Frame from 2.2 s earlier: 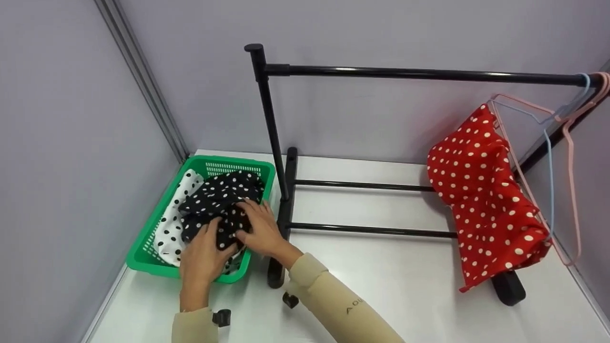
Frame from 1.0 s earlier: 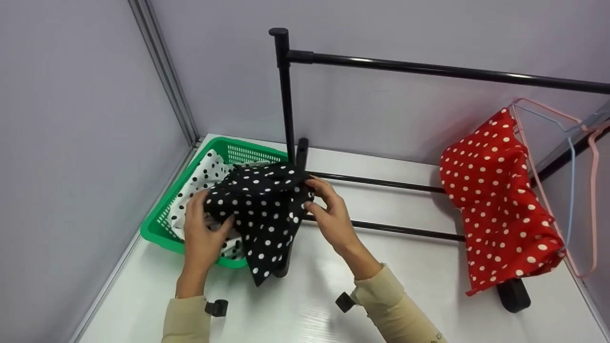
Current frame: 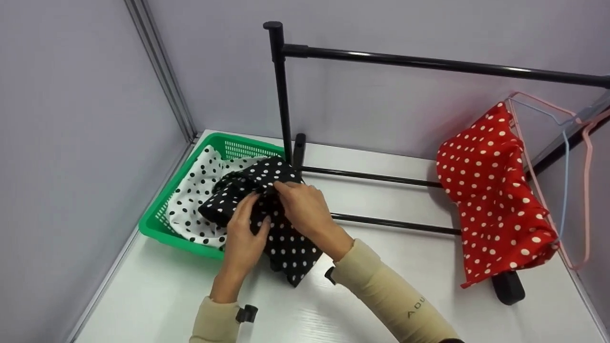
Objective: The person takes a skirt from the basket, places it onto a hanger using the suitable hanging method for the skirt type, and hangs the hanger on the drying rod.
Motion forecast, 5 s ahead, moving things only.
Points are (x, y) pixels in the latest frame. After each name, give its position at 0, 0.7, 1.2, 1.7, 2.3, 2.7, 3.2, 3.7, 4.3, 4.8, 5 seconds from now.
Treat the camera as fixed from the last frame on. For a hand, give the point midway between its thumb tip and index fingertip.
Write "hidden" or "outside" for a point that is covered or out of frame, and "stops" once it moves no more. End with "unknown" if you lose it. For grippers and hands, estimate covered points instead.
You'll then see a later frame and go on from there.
black polka-dot skirt: (267, 205) (288, 222) (296, 220) (305, 227) (336, 260) (351, 258) (353, 235) (349, 242) (356, 239) (351, 232) (352, 234)
left hand: (264, 203) (224, 179) (229, 151) (342, 156) (349, 197) (297, 228) (292, 146) (325, 138) (347, 212) (317, 316) (310, 292)
right hand: (280, 189) (332, 152) (373, 184) (386, 221) (395, 207) (429, 204) (452, 197) (426, 187) (409, 187) (383, 293) (384, 291)

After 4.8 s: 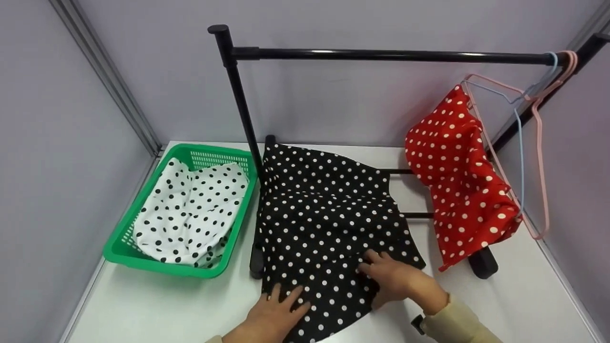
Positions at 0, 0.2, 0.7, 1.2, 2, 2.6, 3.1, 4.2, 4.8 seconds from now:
black polka-dot skirt: (329, 229) (330, 231) (330, 217) (318, 222) stops
pink wire hanger: (530, 133) (530, 133) (530, 133) (530, 133) (530, 133) (530, 133) (529, 134) (532, 133) (558, 131)
left hand: (303, 317) (294, 294) (287, 245) (259, 274) (333, 266) stops
right hand: (366, 285) (366, 283) (348, 269) (334, 275) (372, 263) (521, 168) (541, 182) (557, 174) (589, 181)

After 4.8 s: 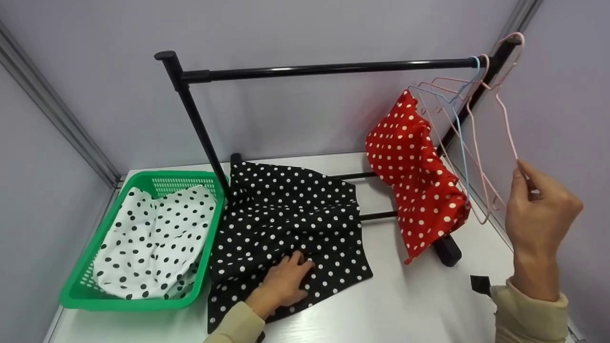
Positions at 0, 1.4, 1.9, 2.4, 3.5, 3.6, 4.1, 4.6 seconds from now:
pink wire hanger: (488, 124) hidden hidden hidden (375, 176) (382, 180) (395, 188) (394, 188)
left hand: (312, 277) (318, 280) (318, 280) (317, 279) (318, 279) (318, 279) (337, 283) (339, 264)

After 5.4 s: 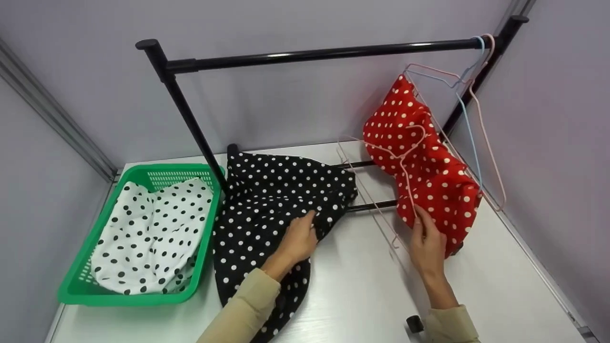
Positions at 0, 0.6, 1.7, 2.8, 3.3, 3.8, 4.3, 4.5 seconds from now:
black polka-dot skirt: (276, 217) (264, 211) (290, 216) (300, 217) (302, 214) (295, 212) (292, 207) (292, 201)
pink wire hanger: (391, 176) (385, 175) (341, 177) (342, 178) (352, 187) (342, 189) stops
left hand: (315, 217) (285, 192) (347, 202) (340, 268) (327, 268) (324, 267) (313, 236) (317, 227)
right hand: (413, 210) (406, 209) (362, 213) (363, 212) (374, 220) (359, 224) stops

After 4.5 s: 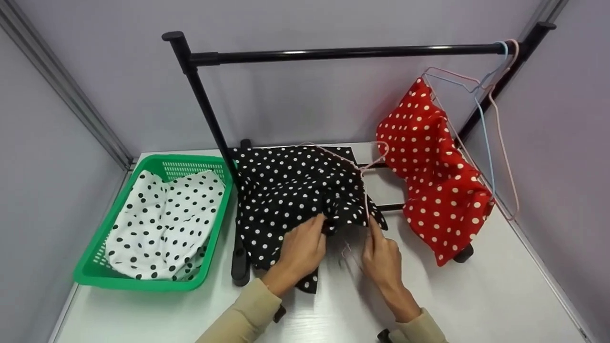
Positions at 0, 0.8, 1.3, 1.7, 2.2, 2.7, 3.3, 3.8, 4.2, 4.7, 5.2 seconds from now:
black polka-dot skirt: (303, 198) (310, 207) (313, 219) (315, 220) (314, 217) (306, 220) (307, 213) (309, 215) (311, 214) (309, 215) (306, 215)
pink wire hanger: (351, 188) (346, 183) (352, 187) (353, 188) (348, 188) (341, 187) (331, 184) (330, 183) (335, 183) (337, 184) (340, 183)
left hand: (327, 225) (356, 247) (304, 201) (311, 199) (310, 200) (310, 176) (328, 182) (328, 179) (266, 171) stops
right hand: (369, 223) (363, 221) (366, 225) (363, 224) (363, 225) (354, 226) (345, 229) (344, 226) (347, 226) (351, 224) (351, 223)

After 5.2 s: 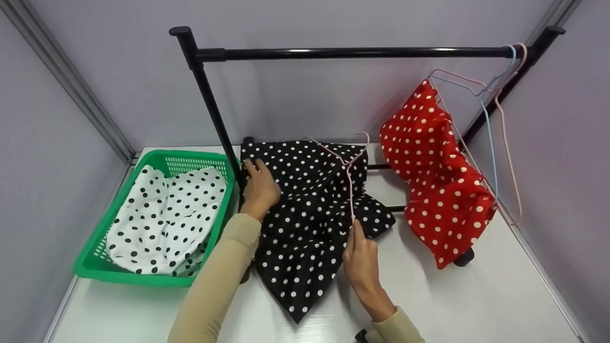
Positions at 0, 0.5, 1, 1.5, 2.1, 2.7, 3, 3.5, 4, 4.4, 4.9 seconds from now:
black polka-dot skirt: (307, 214) (303, 209) (303, 200) (303, 210) (305, 207) (304, 208) (304, 213) (306, 219) stops
pink wire hanger: (341, 183) (333, 183) (338, 182) (305, 191) (306, 191) (308, 189) (313, 194) (332, 193) (348, 190) (349, 192) (341, 188)
left hand: (270, 173) (323, 256) (314, 253) (325, 213) (318, 212) (317, 209) (323, 217) (322, 217) (300, 213) stops
right hand: (351, 223) (344, 222) (347, 222) (328, 239) (360, 240) (362, 253) (354, 259) (337, 258) (354, 221) (356, 219) (348, 219)

